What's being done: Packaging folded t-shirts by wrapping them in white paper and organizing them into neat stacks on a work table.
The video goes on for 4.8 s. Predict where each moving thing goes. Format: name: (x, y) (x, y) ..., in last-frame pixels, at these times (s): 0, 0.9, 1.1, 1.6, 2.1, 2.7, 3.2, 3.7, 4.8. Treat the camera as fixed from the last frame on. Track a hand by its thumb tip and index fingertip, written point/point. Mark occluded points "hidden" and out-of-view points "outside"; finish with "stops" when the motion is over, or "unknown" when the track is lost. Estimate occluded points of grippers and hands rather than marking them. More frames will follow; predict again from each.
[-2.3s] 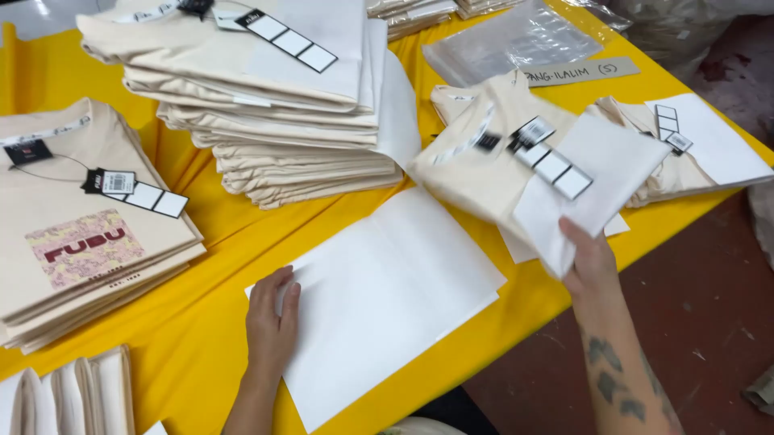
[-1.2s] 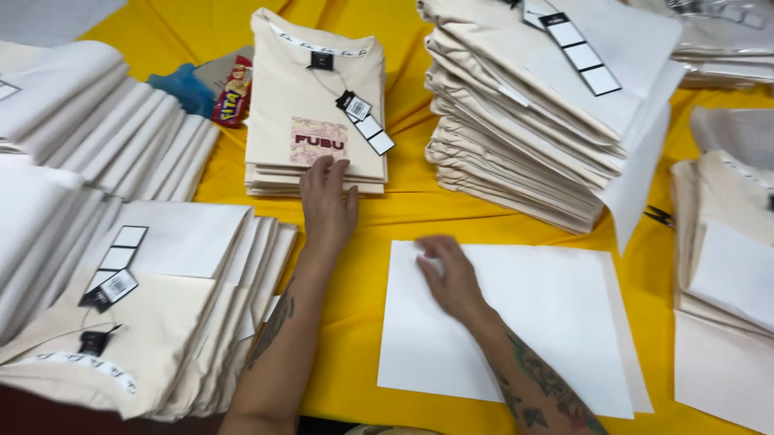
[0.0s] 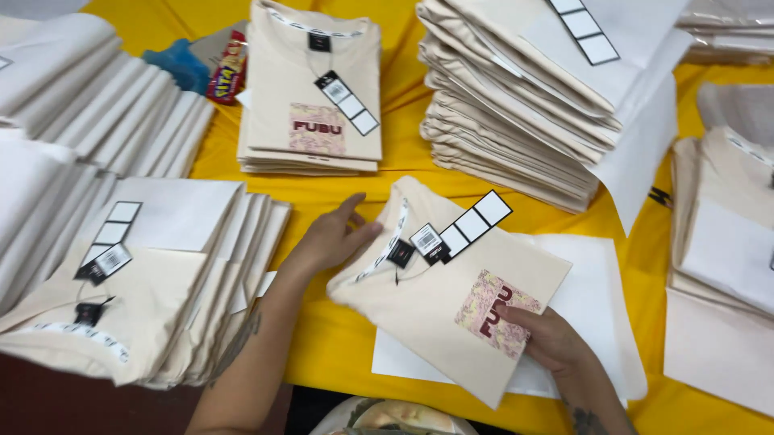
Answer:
folded cream FUBU t-shirt: (447, 288) (443, 301) (449, 297) (463, 294) (456, 302) (465, 291) (463, 296) (631, 320) (734, 207)
white paper sheet: (574, 302) (574, 302) (575, 301) (590, 316) (531, 304) (518, 308) (524, 316) (716, 410) (733, 260)
left hand: (378, 224)/(363, 196) (380, 293)/(385, 273) (385, 291)/(387, 271) (387, 287)/(364, 253) (452, 281)/(463, 257) (429, 290)/(433, 255) (382, 291)/(366, 245) (380, 285)/(381, 250) (355, 210)/(352, 190)
right hand: (499, 311)/(489, 285) (581, 327)/(639, 311) (581, 328)/(638, 308) (627, 314)/(619, 323) (539, 313)/(528, 289) (551, 317)/(545, 301) (514, 314)/(501, 296) (689, 422)/(699, 391) (474, 252)/(479, 231)

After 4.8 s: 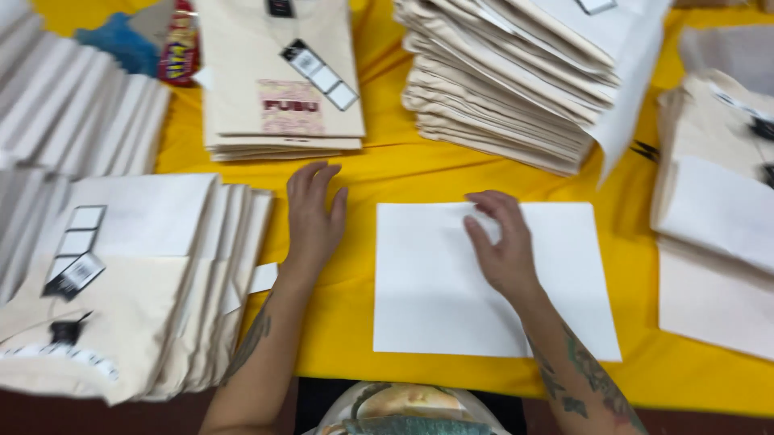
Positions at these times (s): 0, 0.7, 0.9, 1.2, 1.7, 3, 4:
folded cream FUBU t-shirt: (284, 66) (280, 53) (339, 111) (423, 221) (431, 266) stops
white paper sheet: (490, 280) (490, 280) (490, 280) (490, 280) (490, 280) (596, 256) (580, 256)
left hand: (342, 186)/(337, 166) (267, 100)/(273, 103) (352, 176)/(356, 178) (381, 183)/(369, 159) (371, 245)/(360, 216) (358, 268)/(355, 253) (361, 261)/(358, 245)
right hand: (469, 218)/(472, 196) (430, 235)/(425, 217) (439, 223)/(439, 190) (446, 235)/(448, 220) (491, 264)/(476, 242) (589, 270)/(593, 258) (530, 261)/(532, 236)

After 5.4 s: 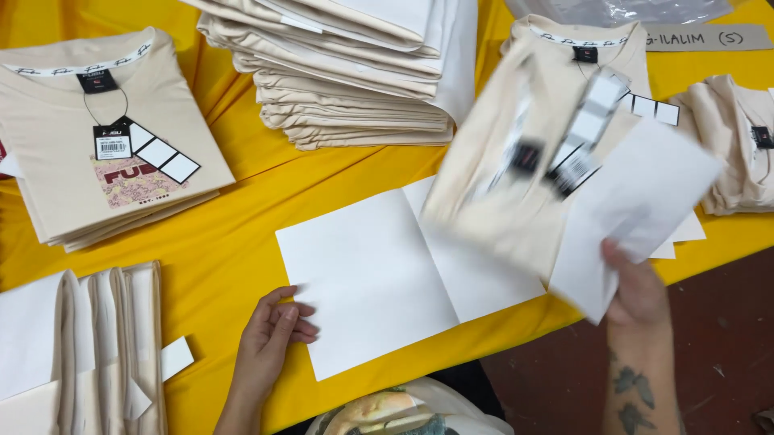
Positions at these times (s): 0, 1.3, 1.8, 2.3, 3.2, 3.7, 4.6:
folded cream FUBU t-shirt: (544, 181) (569, 97) stops
white paper sheet: (629, 211) hidden hidden hidden (610, 216) stops
folded cream FUBU t-shirt: (111, 135) (111, 135) (111, 135) (111, 135) (109, 124) (166, 134) (323, 287)
left hand: (292, 311)/(298, 292) (401, 335)/(418, 301) unknown
right hand: (606, 243)/(600, 207) (289, 257)/(287, 250) (296, 255)/(292, 246) (296, 252)/(293, 247) (295, 252)/(290, 247) (292, 237)/(292, 205) (454, 230)/(469, 200)

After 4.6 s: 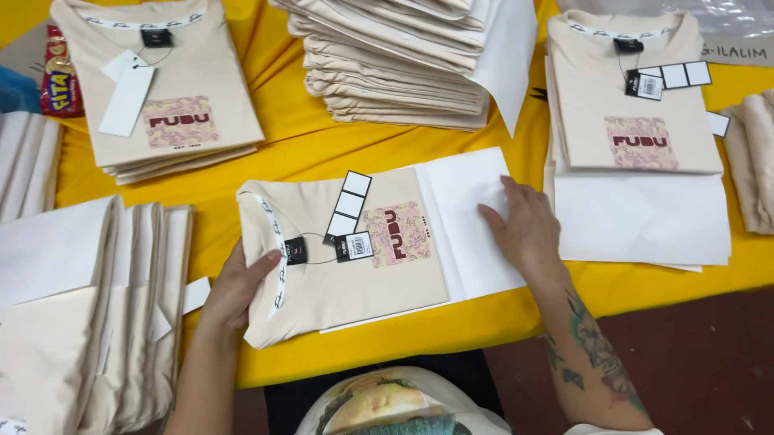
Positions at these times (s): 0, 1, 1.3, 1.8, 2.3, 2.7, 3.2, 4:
folded cream FUBU t-shirt: (345, 251) (363, 246) stops
left hand: (279, 251)/(262, 227) (295, 249)/(278, 229) (295, 250)/(279, 230) (296, 245)/(280, 227) (295, 247)/(282, 228) (295, 248)/(282, 231) (295, 248)/(282, 230) (296, 244)/(272, 222)
right hand: (479, 208)/(498, 182) (506, 201)/(504, 203) (494, 200)/(507, 178) (506, 194)/(509, 193) (507, 192)/(509, 192) (507, 192)/(508, 193) (505, 197)/(516, 186) (499, 164)/(470, 177)

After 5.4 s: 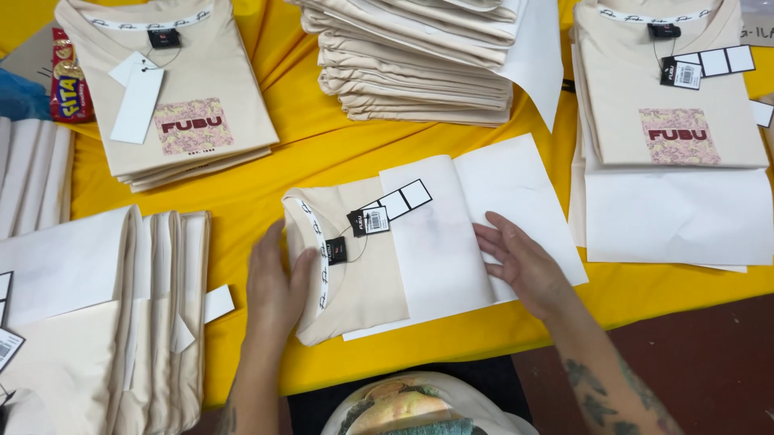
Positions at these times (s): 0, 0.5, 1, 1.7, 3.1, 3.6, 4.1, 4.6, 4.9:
folded cream FUBU t-shirt: (381, 254) (426, 243) (733, 96) (655, 93) stops
white paper sheet: (438, 238) (484, 241) (771, 145) (661, 129) stops
folded cream FUBU t-shirt: (172, 85) (172, 85) (172, 85) (172, 85) (354, 180) (350, 242) (380, 249) (390, 243) (389, 242)
left hand: (312, 247)/(285, 220) (308, 264)/(277, 231) (316, 271)/(307, 244) (258, 168)/(249, 145) (282, 164)/(243, 143) (282, 269)/(265, 242) (319, 272)/(307, 250) stops
right hand: (506, 228)/(487, 215) (500, 271)/(482, 251) (735, 172)/(723, 155) (428, 192)/(431, 154) (401, 194)/(391, 176) (507, 165)/(532, 128) (506, 222)/(538, 190) (508, 221)/(550, 184) (508, 222)/(548, 186)

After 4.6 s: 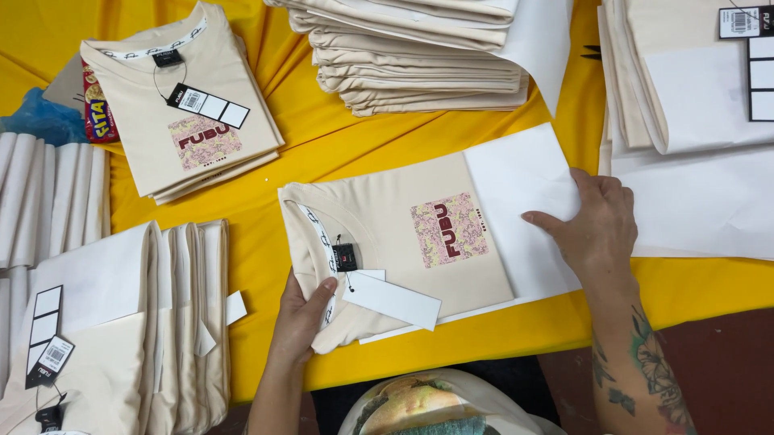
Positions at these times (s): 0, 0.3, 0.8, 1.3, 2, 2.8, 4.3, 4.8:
folded cream FUBU t-shirt: (402, 245) (400, 244) (401, 244) (401, 245) (397, 248) (386, 254) (454, 259) outside
white paper sheet: (522, 211) (521, 209) (522, 210) (524, 209) (510, 205) (439, 234) (533, 248) outside
left hand: (330, 279)/(320, 255) (331, 279)/(321, 254) (331, 279)/(322, 256) (332, 281)/(323, 257) (331, 279)/(323, 255) (328, 283)/(299, 254) (303, 289)/(292, 258) (326, 288)/(319, 266)
right hand: (528, 216)/(576, 173) (528, 218)/(573, 175) (528, 218)/(574, 173) (529, 218)/(579, 170) (555, 214)/(536, 168) (445, 254)/(447, 214) (545, 291)/(532, 266) outside

